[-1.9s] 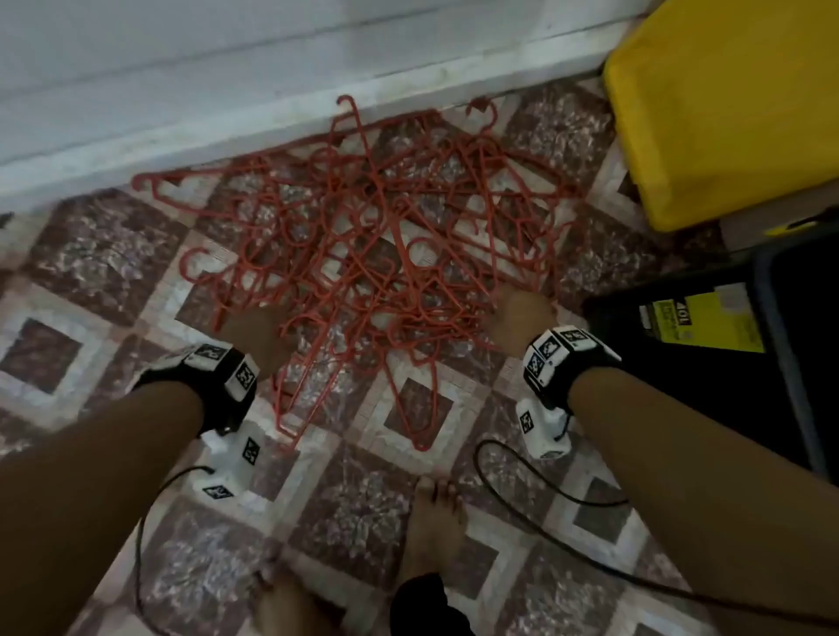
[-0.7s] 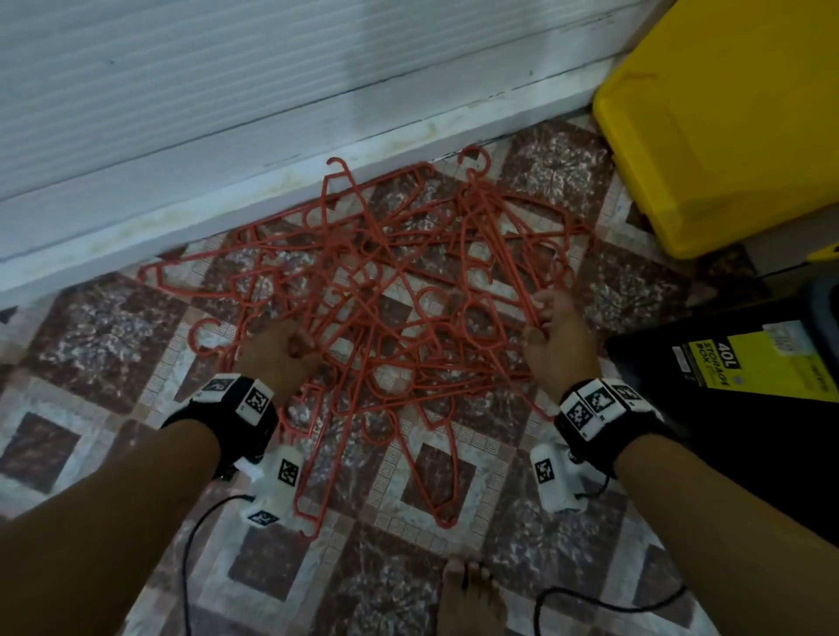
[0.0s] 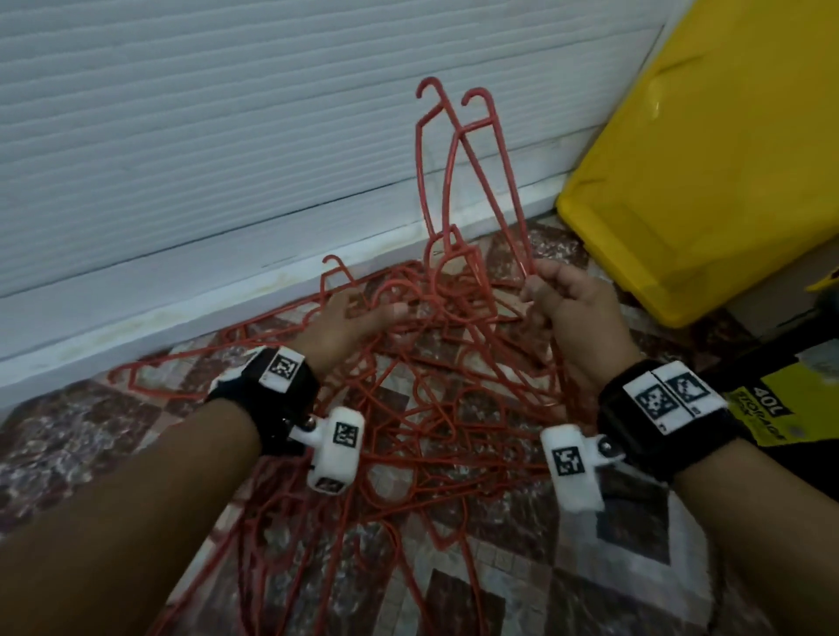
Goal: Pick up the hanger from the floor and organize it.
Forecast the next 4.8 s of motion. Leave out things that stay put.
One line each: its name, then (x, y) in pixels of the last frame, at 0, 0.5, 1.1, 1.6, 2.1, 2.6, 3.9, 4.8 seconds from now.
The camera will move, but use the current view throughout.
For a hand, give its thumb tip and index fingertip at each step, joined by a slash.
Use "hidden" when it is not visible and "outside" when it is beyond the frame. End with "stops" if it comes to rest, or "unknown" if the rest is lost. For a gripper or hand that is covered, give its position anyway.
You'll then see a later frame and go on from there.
bunch of red plastic hangers: (478, 249) (495, 254) (318, 301) (167, 315) (302, 334) (365, 332) (365, 363) (308, 353)
red plastic hanger: hidden hidden hidden hidden (468, 301) (463, 261) (431, 309) hidden
left hand: (403, 301)/(381, 294) (400, 240)/(400, 247) (271, 226)/(257, 236) (165, 278)/(150, 253) (261, 206)/(277, 205) (332, 233)/(347, 216) (378, 297)/(397, 284) (288, 259)/(287, 247)
right hand: (533, 282)/(522, 286) (516, 307)/(513, 309) (432, 382)/(434, 372) (380, 410)/(406, 344) (465, 379)/(493, 330) (489, 364)/(499, 294) (472, 313)/(475, 286) (535, 348)/(567, 326)

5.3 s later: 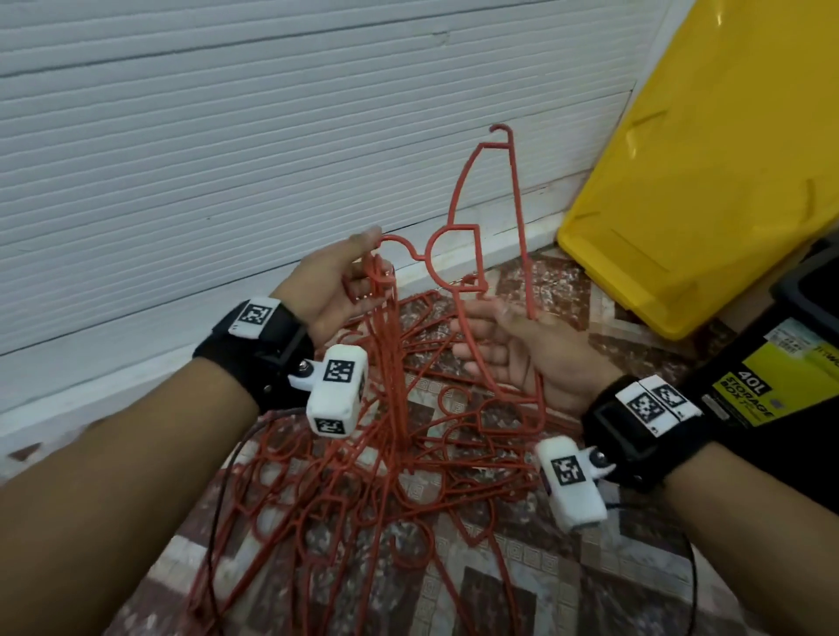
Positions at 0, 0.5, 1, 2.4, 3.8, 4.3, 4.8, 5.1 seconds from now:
bunch of red plastic hangers: (388, 354) (367, 374) (327, 389) (318, 356) (393, 364) (412, 376) (389, 334) (357, 321)
red plastic hanger: (485, 269) (441, 308) hidden hidden hidden hidden hidden hidden
red plastic hanger: hidden hidden hidden (503, 381) (598, 406) (637, 467) (547, 338) (491, 373)
left hand: (384, 234)/(384, 244) (379, 280)/(378, 266) (317, 307)/(324, 283) (289, 297)/(295, 286) (380, 289)/(378, 271) (415, 312)/(414, 297) (371, 272)/(372, 259) (364, 287)/(367, 274)
right hand: (497, 306)/(462, 313) (465, 343)/(452, 354) (395, 422)/(409, 443) (495, 367)/(520, 372) (582, 366)/(609, 340) (621, 491)/(596, 447) (586, 334)/(584, 336) (519, 370)/(513, 373)

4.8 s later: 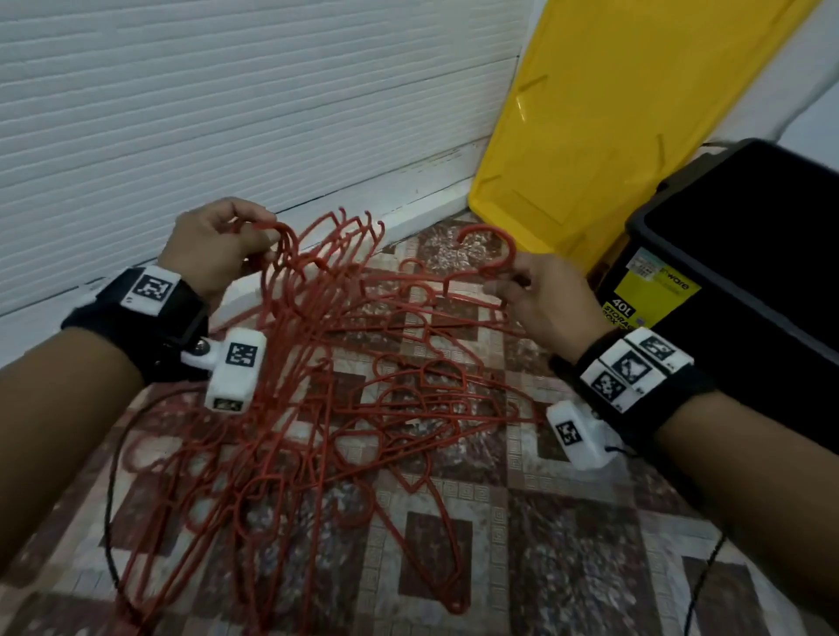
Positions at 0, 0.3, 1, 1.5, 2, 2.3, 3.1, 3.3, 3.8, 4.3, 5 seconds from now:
bunch of red plastic hangers: (302, 302) (265, 291) (205, 331) (39, 410) outside outside outside outside (168, 390) (110, 402) outside
red plastic hanger: (452, 288) (405, 327) hidden hidden hidden hidden hidden hidden hidden hidden hidden
red plastic hanger: hidden hidden hidden hidden hidden hidden (175, 289) (217, 219) (226, 305) hidden hidden
left hand: (275, 241)/(272, 226) (268, 256)/(268, 241) (171, 265)/(155, 243) outside outside outside outside outside (126, 277)/(113, 280) (46, 318)/(20, 291) outside
right hand: (485, 280)/(484, 282) (430, 321)/(425, 324) (352, 312)/(345, 307) (286, 498)/(251, 464) (248, 411)/(235, 411) (208, 448)/(176, 421) (188, 359)/(169, 308) (173, 307)/(193, 251) (181, 338)/(208, 316) (236, 320)/(246, 322) (288, 347)/(274, 348)

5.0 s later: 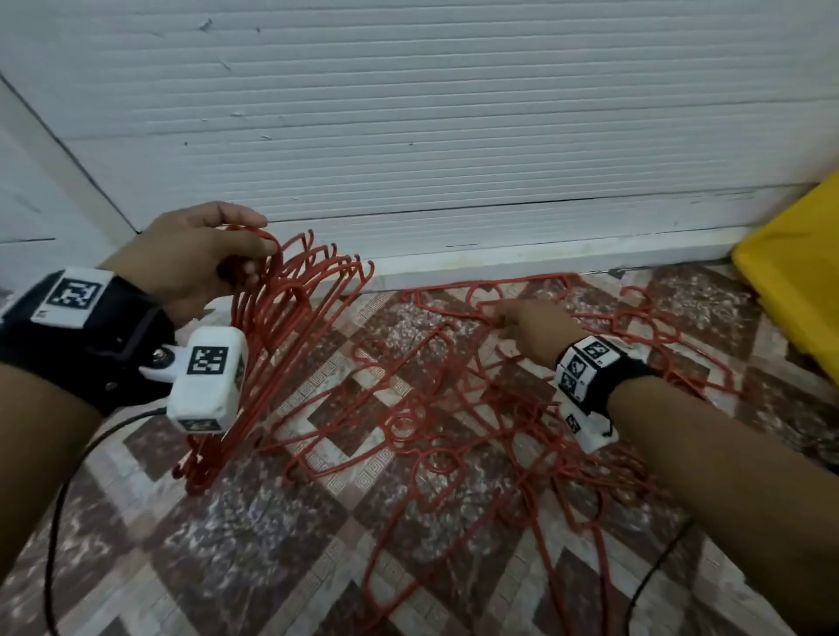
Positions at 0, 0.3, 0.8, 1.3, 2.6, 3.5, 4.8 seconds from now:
bunch of red plastic hangers: (273, 334) (331, 322) (443, 324) (492, 342) (449, 333) (487, 344) (442, 339)
red plastic hanger: (505, 334) (584, 271) (665, 312) (528, 322) hidden hidden hidden
red plastic hanger: hidden hidden hidden hidden (628, 418) (603, 311) hidden
left hand: (273, 250)/(265, 226) (328, 245)/(324, 225) (445, 235)/(435, 214) (510, 220)/(504, 220) (450, 238)/(455, 220) (530, 221)/(517, 228) (438, 216)/(435, 222)
right hand: (511, 330)/(496, 325) (603, 249)/(595, 238) (673, 295)/(668, 292) (528, 312)/(532, 298) (644, 434)/(665, 402) (612, 274)/(566, 260) (663, 398)/(685, 392)

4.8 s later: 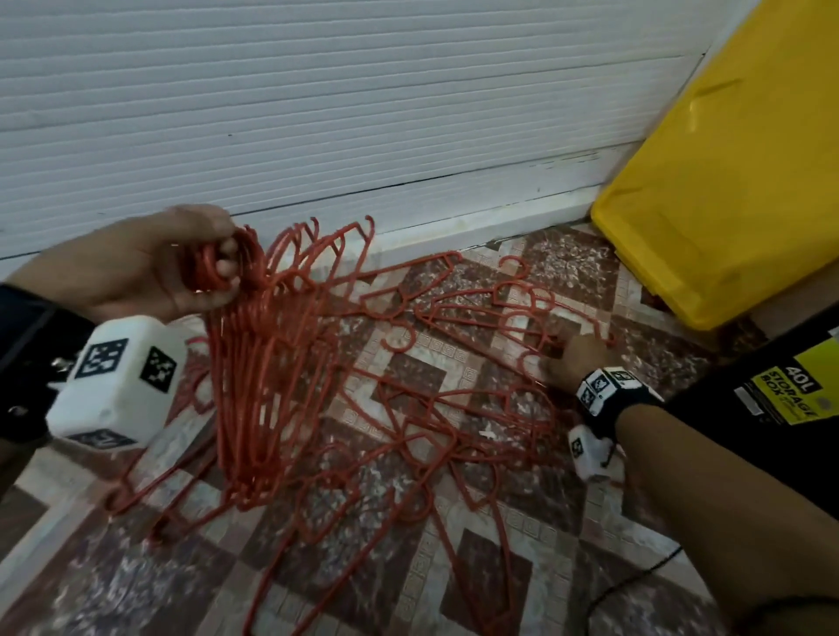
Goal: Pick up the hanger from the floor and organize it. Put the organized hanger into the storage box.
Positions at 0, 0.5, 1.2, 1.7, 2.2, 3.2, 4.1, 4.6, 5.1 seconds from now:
bunch of red plastic hangers: (269, 361) (274, 363) (381, 353) (349, 346) (279, 334) (398, 293) hidden hidden hidden
red plastic hanger: (531, 348) (534, 280) (437, 301) hidden hidden hidden hidden hidden hidden
left hand: (238, 221)/(222, 230) (249, 251)/(243, 223) (415, 285)/(405, 262) (346, 250)/(345, 242) (275, 227)/(266, 220) (397, 249)/(438, 196) unknown
right hand: (540, 361)/(559, 350) (572, 282)/(573, 277) (458, 292)/(444, 276) (405, 402)/(427, 384) (478, 362)/(481, 334) (480, 310)/(454, 250) unknown

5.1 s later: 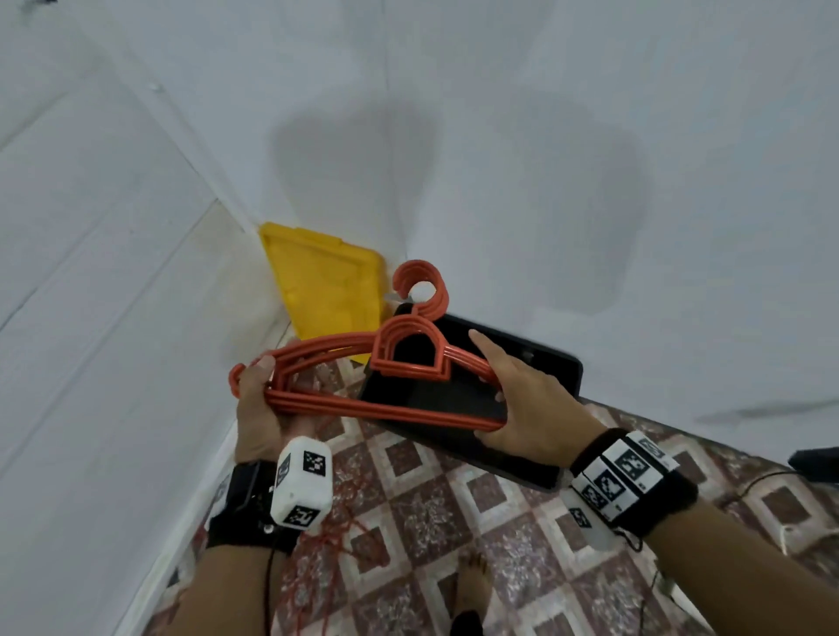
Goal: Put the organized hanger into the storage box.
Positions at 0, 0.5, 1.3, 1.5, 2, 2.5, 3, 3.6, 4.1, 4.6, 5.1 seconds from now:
bunch of red plastic hangers: (400, 367) (456, 340) (467, 366) (462, 378) (464, 386) (465, 393) (457, 404) (455, 412) (451, 421) (447, 420) (434, 415)
left hand: (276, 354)/(287, 353) (369, 316)/(358, 305) (401, 377)/(412, 351) (400, 390)/(410, 360) (415, 396)/(420, 371) (420, 400)/(433, 377) (417, 420)/(433, 389) (415, 418)/(428, 391) (411, 420)/(420, 399) (405, 415)/(412, 402) (399, 408)/(403, 396)
right hand: (474, 435)/(474, 325) (518, 407)/(517, 330) (515, 419)/(512, 358) (505, 423)/(504, 367) (490, 429)/(488, 369) (492, 429)/(489, 391) (483, 440)/(478, 403) (473, 446)/(479, 408) (477, 445)/(473, 417) (475, 436)/(478, 424) (468, 438)/(466, 420)

